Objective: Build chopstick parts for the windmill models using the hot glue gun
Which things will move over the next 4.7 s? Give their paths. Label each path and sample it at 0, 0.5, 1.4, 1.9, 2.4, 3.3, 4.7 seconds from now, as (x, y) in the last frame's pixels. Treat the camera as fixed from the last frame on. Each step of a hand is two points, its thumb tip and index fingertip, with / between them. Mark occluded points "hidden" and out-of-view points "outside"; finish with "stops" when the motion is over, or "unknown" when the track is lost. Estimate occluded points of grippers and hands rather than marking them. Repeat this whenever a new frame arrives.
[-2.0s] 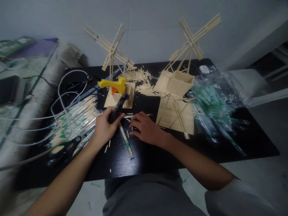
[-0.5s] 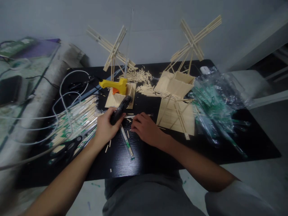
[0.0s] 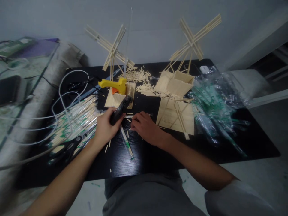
black cutting pliers: (121, 109) (120, 110) (122, 112) (121, 111) (123, 113) (110, 105) (110, 105)
bare wooden chopstick: hidden (141, 127) (144, 128) stops
left hand: (123, 115)/(119, 114) (125, 116)/(122, 117) (129, 119)/(126, 121) (129, 118)/(126, 120) (130, 121)/(127, 121) (124, 114)/(118, 114) (124, 113)/(117, 113)
right hand: (131, 128)/(133, 127) (133, 118)/(132, 120) (128, 124)/(132, 122) (131, 120)/(132, 116) (131, 118)/(131, 116) (130, 124)/(129, 119) (137, 116)/(137, 115)

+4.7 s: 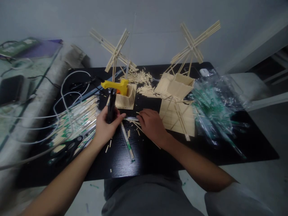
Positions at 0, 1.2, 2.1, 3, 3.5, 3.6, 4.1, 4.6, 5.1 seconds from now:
black cutting pliers: (111, 106) (114, 106) (115, 107) stops
right hand: (138, 117)/(138, 116) (142, 118)/(136, 115) (141, 117)/(140, 119) (132, 121)/(132, 118) (132, 121)/(132, 116) (132, 121)/(132, 116) (133, 120)/(132, 115) (134, 120)/(132, 115) (134, 119)/(133, 113)

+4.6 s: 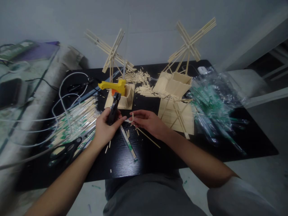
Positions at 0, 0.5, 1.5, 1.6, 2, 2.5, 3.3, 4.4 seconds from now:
left hand: (126, 117)/(119, 115) (126, 117)/(119, 114) (125, 115)/(118, 116) (125, 116)/(118, 115) (125, 116)/(118, 116) (123, 114)/(118, 117) (120, 111)/(116, 114) (121, 113)/(118, 116)
right hand: (132, 120)/(131, 115) (133, 119)/(132, 113) (134, 117)/(135, 114) (134, 117)/(136, 114) (135, 116)/(135, 114) (136, 117)/(135, 116) (136, 117)/(135, 116) (127, 131)/(128, 131)

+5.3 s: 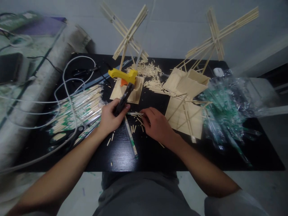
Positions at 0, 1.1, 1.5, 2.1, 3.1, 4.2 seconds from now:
plastic-wrapped chopstick pair: (142, 114) (142, 114) (144, 113) (143, 104) stops
right hand: (144, 117)/(140, 114) (139, 124)/(136, 123) (143, 117)/(141, 114) (141, 126)/(141, 123) (141, 121)/(145, 121) (144, 121)/(145, 119)

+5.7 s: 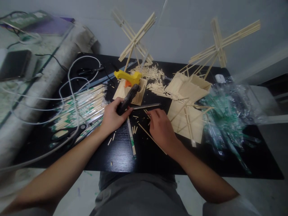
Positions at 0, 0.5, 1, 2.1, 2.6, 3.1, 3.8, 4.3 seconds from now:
bare wooden chopstick: (153, 139) (153, 139) (148, 129) (153, 126) (154, 124) (154, 122) (155, 128) (155, 129)
right hand: (152, 119)/(146, 116) (156, 119)/(149, 113) (143, 123)/(141, 126) (144, 124)/(139, 123) (147, 122)/(141, 120) (148, 120)/(142, 118) (144, 122)/(142, 123) (144, 127)/(141, 126)

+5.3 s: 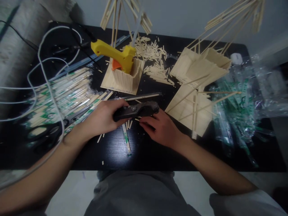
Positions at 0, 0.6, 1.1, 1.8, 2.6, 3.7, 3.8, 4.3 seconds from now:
right hand: (142, 123)/(140, 123) (132, 129)/(134, 119) (130, 128)/(134, 122) (132, 125)/(133, 125) (130, 129)/(133, 127) (139, 122)/(138, 120) (138, 122)/(138, 121) (139, 125)/(138, 123)

